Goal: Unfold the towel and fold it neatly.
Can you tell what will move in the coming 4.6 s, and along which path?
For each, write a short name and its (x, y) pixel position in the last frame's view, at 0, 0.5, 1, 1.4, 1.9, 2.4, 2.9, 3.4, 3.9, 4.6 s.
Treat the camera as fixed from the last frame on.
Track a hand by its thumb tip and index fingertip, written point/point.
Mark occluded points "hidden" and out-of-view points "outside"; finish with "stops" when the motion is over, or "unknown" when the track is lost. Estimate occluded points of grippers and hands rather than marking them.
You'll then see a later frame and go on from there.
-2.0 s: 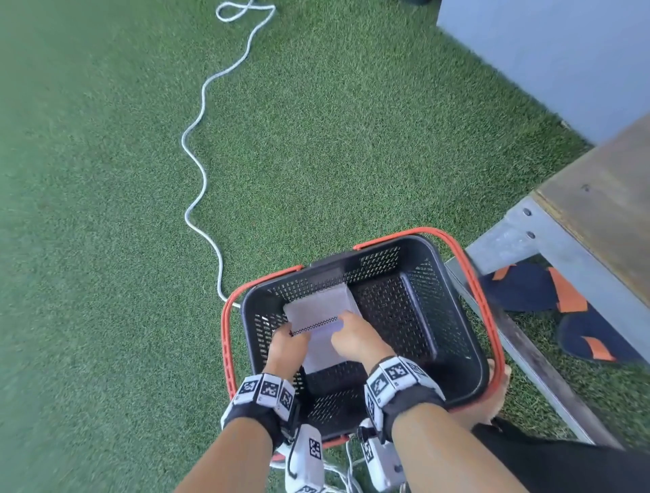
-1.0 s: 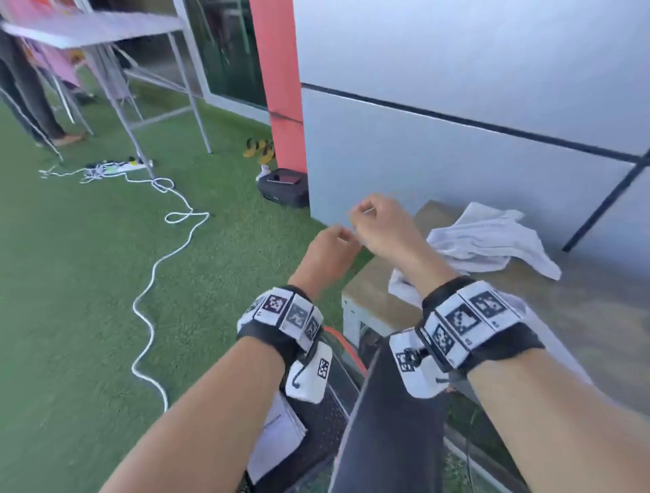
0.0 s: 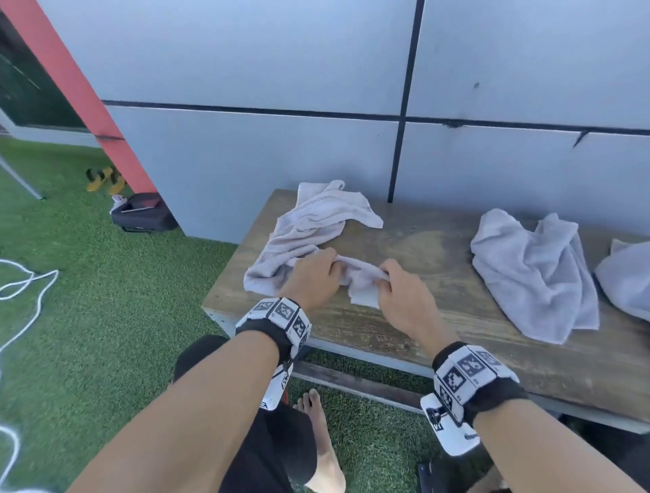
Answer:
light grey towel with checkered stripe: (362, 281) (437, 251) (486, 270) (479, 290) (488, 296) (472, 301) (458, 310) (490, 294) (503, 325) (458, 329)
left hand: (338, 262)/(333, 273) (372, 246)/(363, 255) (406, 225)/(399, 244) (486, 219)/(473, 216) (468, 235)/(456, 253) (463, 190)/(452, 212) (503, 223)/(485, 231) (459, 190)/(447, 202) (419, 243)/(401, 258) (451, 312)/(424, 315)
right hand: (382, 279)/(381, 281) (535, 197)/(528, 193) (577, 246)/(576, 243) (478, 257)/(497, 282) (502, 213)/(479, 248) (477, 222)/(488, 211) (498, 215)/(502, 206) (592, 219)/(563, 207) (599, 261)/(591, 277) (482, 309)/(489, 320)

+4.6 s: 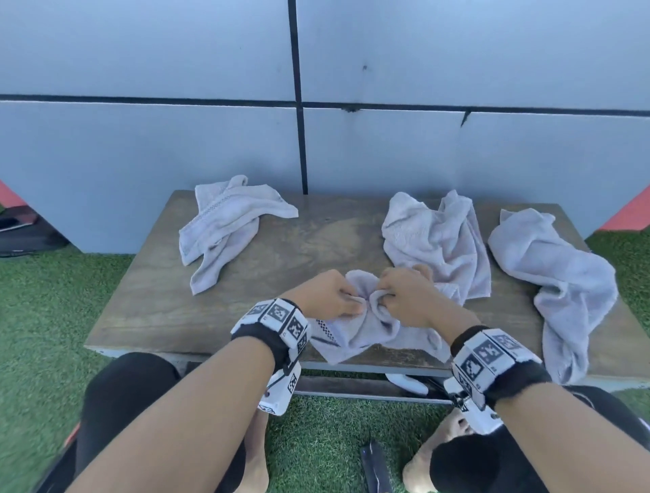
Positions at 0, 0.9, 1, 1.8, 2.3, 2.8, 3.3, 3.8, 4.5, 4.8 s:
light grey towel with checkered stripe: (366, 323) (348, 133) (349, 132) (361, 172) (361, 210) (339, 319) (335, 274) (335, 269) (334, 265) (330, 254)
left hand: (361, 305)/(338, 311) (289, 86)/(292, 92) (292, 75)/(297, 83) (264, 164)/(265, 165) (222, 184)/(228, 198) (225, 284)/(240, 282) (256, 210)/(247, 224) (278, 206)/(273, 211) (288, 205)/(277, 203) (262, 195)/(250, 205)
right hand: (390, 297)/(395, 308) (416, 99)/(416, 106) (421, 100)/(417, 101) (453, 154)/(452, 161) (506, 189)/(502, 215) (454, 277)/(449, 298) (414, 208)/(421, 221) (392, 206)/(391, 210) (379, 201)/(383, 208) (383, 184)/(384, 189)

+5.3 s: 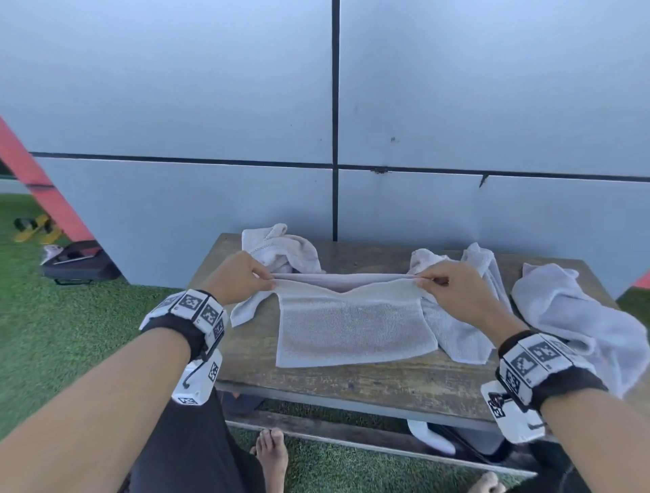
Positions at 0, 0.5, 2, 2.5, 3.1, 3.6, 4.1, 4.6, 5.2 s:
light grey towel with checkered stripe: (352, 321) (352, 324) (361, 267) (358, 387) (347, 372) (346, 333) (346, 326) (348, 187) (341, 329)
left hand: (276, 284)/(275, 287) (272, 286)/(270, 292) (273, 252)/(278, 249) (269, 388)/(272, 382) (266, 347)/(265, 352) (271, 307)/(269, 318) (267, 301)/(266, 304) (255, 142)/(256, 145) (264, 391)/(267, 387)
right hand: (420, 281)/(416, 286) (439, 291)/(436, 298) (463, 256)/(454, 255) (452, 383)/(448, 387) (413, 327)/(408, 332) (418, 300)/(412, 306) (427, 300)/(422, 304) (465, 137)/(454, 135) (425, 387)/(420, 391)

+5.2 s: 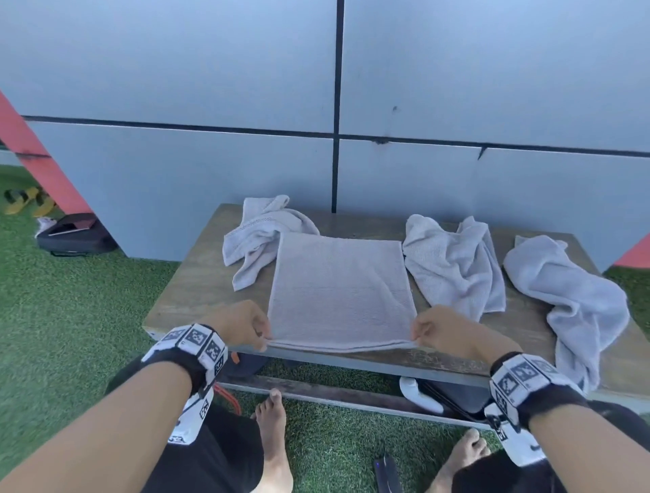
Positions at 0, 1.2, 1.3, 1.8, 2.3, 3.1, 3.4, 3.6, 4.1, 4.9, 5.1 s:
light grey towel with checkered stripe: (341, 292) (340, 296) (340, 296) (340, 296) (340, 296) (336, 296) (338, 288) (339, 288) (338, 319) (335, 312) (336, 313)
left hand: (267, 347)/(271, 343) (399, 302)/(392, 273) (394, 300)/(388, 274) (327, 294)/(321, 268) (312, 335)/(307, 300) (298, 365)/(294, 334) (290, 332)/(282, 324) (278, 335)/(264, 325) (269, 306)/(261, 308) (274, 284)/(268, 280) (274, 284)/(269, 282)
right hand: (419, 343)/(415, 346) (424, 303)/(424, 302) (405, 287)/(402, 279) (382, 287)/(386, 264) (368, 343)/(367, 318) (390, 343)/(394, 345) (407, 328)/(400, 324) (414, 328)/(409, 331) (411, 301)/(416, 301) (390, 279)/(392, 280) (389, 281)/(392, 282)

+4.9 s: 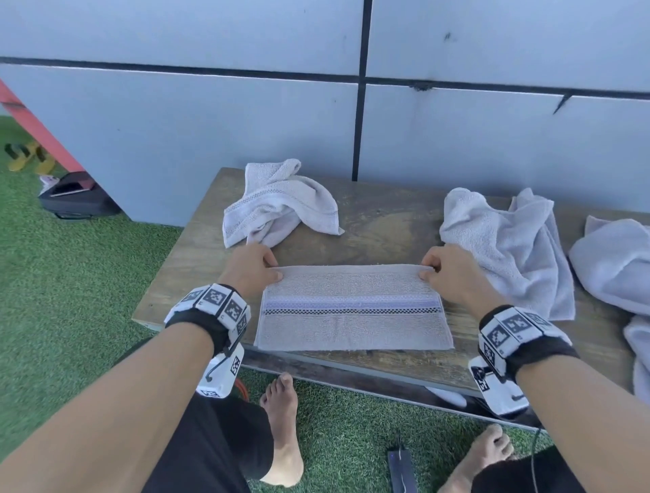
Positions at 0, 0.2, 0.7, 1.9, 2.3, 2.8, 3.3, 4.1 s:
light grey towel with checkered stripe: (352, 308) (353, 309) (364, 241) (361, 313) stops
left hand: (281, 273)/(274, 269) (281, 274)/(275, 271) (277, 215)/(277, 209) (263, 323)/(251, 337) (269, 321)/(262, 315) (363, 301)/(359, 270) (338, 297)/(328, 265) (313, 294)/(302, 264)
right hand: (422, 271)/(424, 274) (421, 274)/(425, 276) (467, 224)/(463, 225) (455, 333)/(477, 344) (452, 343)/(471, 339) (370, 302)/(372, 272) (376, 304)/(391, 269) (386, 304)/(429, 273)

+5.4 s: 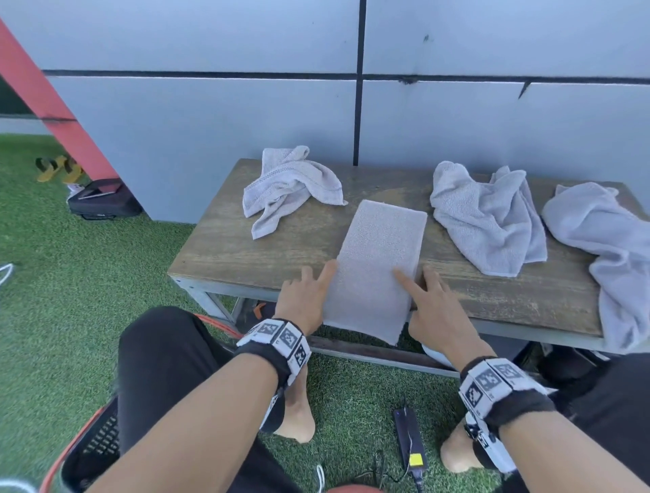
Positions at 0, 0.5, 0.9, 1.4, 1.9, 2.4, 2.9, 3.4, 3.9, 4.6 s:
light grey towel with checkered stripe: (376, 268) (378, 269) (384, 249) (386, 268) (393, 267) (394, 264) (394, 262) (390, 260) (373, 258) (373, 263)
left hand: (311, 308)/(336, 263) (321, 300)/(356, 268) (351, 246)/(339, 266) (361, 252)/(357, 263) (363, 239)/(359, 247) (360, 229)/(354, 239) (360, 225)/(354, 230) (386, 255)/(383, 231) (372, 260)/(363, 233) (354, 252)/(327, 236)
right hand: (414, 310)/(398, 268) (406, 314)/(390, 276) (401, 270)/(411, 292) (408, 257)/(421, 279) (417, 255)/(430, 272) (418, 249)/(429, 270) (421, 239)/(433, 258) (396, 255)/(403, 234) (375, 253)/(377, 234) (399, 259)/(414, 240)

